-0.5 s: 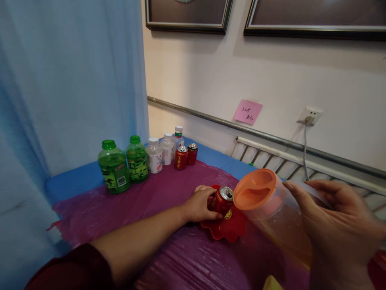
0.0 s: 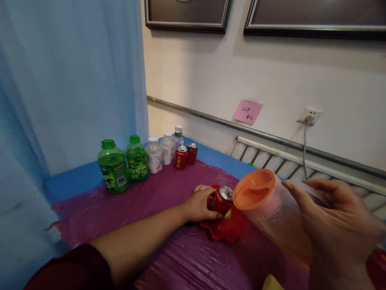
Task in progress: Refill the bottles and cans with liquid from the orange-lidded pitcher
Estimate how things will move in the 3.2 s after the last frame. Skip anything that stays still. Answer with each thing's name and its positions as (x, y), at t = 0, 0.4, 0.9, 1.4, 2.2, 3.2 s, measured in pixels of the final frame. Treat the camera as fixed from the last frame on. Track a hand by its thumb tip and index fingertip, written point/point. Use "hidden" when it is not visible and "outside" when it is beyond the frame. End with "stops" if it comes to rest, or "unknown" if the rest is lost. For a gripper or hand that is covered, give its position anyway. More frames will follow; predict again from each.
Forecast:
clear pitcher with orange lid: hidden (276, 215) (266, 196) (275, 199) (279, 197) (279, 197)
red can with silver top: (222, 201) (221, 201) (220, 199) (220, 195) (223, 192) (221, 188)
folded yellow cloth: (273, 284) (273, 284) (273, 284) (273, 284) outside outside
left hand: (222, 221)/(220, 198) (221, 221)/(220, 198) (219, 217)/(219, 194) (220, 210)/(220, 189) (223, 205)/(221, 187) (220, 200)/(217, 182)

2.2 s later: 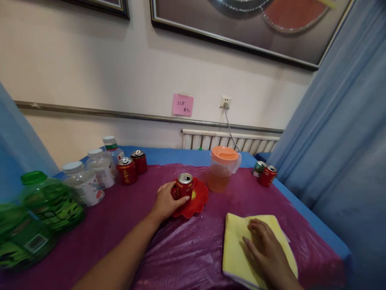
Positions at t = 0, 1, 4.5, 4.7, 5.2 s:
red can with silver top: (184, 187) (179, 188) (276, 189) stops
red can with silver top: (127, 171) (127, 171) (123, 163) (156, 160) (189, 187)
folded yellow cloth: (256, 250) (244, 229) (237, 226) stops
left hand: (188, 196)/(182, 183) (185, 194)/(177, 181) (175, 195)/(175, 185) (165, 189)/(162, 180) (190, 203)/(187, 181)
right hand: (247, 238)/(248, 228) (234, 222)/(233, 218) (129, 173)/(131, 159) (161, 169)/(159, 153) (196, 197)/(191, 174)

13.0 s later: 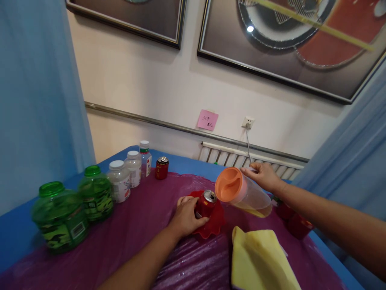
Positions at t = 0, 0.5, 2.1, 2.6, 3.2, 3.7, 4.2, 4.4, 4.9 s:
red can with silver top: (206, 204) (206, 205) (205, 204) (203, 202) (204, 204) (205, 204) (289, 223) (316, 237) (319, 238)
left hand: (207, 220)/(202, 206) (207, 220)/(202, 206) (206, 219)/(202, 205) (205, 215)/(201, 201) (207, 216)/(203, 203) (205, 215)/(204, 201) (203, 200)/(201, 191) stops
right hand: (241, 169)/(256, 176) (241, 170)/(257, 177) (244, 171)/(259, 179) (260, 174)/(262, 186) (265, 191)/(271, 187) (203, 213)/(210, 191) (281, 220)/(295, 214) (307, 229)/(325, 233) (313, 230)/(336, 237)

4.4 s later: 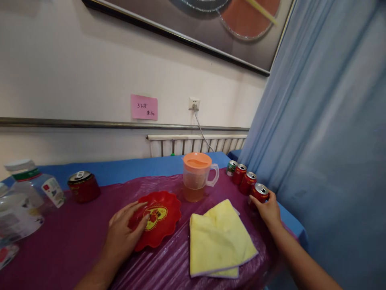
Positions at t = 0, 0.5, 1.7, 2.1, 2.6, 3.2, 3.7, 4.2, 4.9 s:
clear pitcher with orange lid: (196, 176) (196, 176) (196, 176) (196, 176) (196, 176) (196, 176) (196, 176) (197, 181) (185, 170)
dark red can with black rim: (84, 187) (84, 187) (75, 204) (117, 187) (146, 214) (140, 218) (138, 218) (143, 213) (141, 216)
left hand: (147, 215)/(145, 205) (145, 214)/(144, 206) (136, 228)/(138, 218) (119, 222)/(107, 213) (146, 227)/(142, 204) (147, 224)/(138, 205) (147, 220)/(135, 204) (152, 218)/(140, 203) (148, 222)/(138, 207)
right hand: (250, 194)/(263, 190) (255, 193)/(269, 190) (63, 199)/(74, 189) (108, 194)/(112, 171) (146, 217)/(147, 184) (151, 204)/(154, 177) (180, 191)/(179, 180) (217, 168)/(217, 175) (202, 144)/(204, 154)

